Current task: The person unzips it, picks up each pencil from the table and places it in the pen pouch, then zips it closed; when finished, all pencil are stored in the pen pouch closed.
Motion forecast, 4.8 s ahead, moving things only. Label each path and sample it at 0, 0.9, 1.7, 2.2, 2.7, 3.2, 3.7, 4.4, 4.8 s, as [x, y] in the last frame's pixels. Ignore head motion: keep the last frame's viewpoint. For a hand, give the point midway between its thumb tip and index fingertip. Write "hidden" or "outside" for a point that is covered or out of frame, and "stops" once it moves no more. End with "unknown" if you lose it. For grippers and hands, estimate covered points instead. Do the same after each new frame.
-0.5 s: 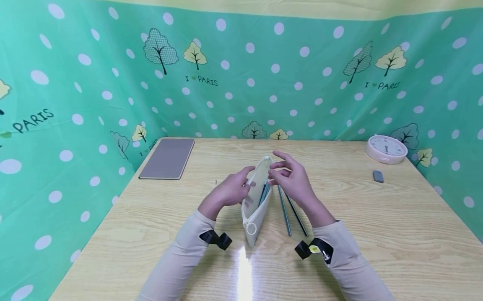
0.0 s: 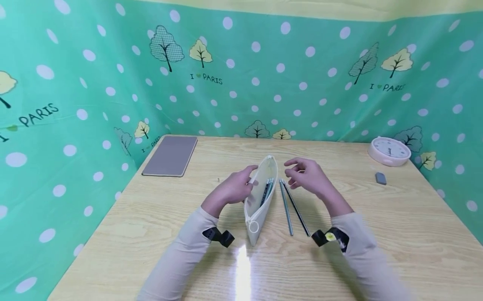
dark blue pencil: [296, 209] [300, 209] [300, 180] [301, 173] [294, 168] [274, 181] [272, 181] hidden hidden
right hand: [284, 169] [288, 185] [301, 152] [314, 149] [310, 147] [286, 157] [277, 161] [288, 162] [282, 185]

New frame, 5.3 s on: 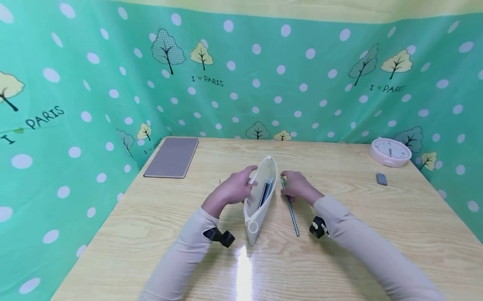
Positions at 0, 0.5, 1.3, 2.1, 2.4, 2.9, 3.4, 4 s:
translucent white zip pen pouch: [260, 200] [259, 200] [260, 199] [259, 200] [260, 200] [261, 199] [272, 194] hidden
light blue pencil: [290, 207] [299, 178] [281, 173] [269, 183] [267, 187] hidden hidden hidden
right hand: [282, 183] [305, 154] [298, 150] [276, 164] [273, 167] [252, 226] [256, 215] unknown

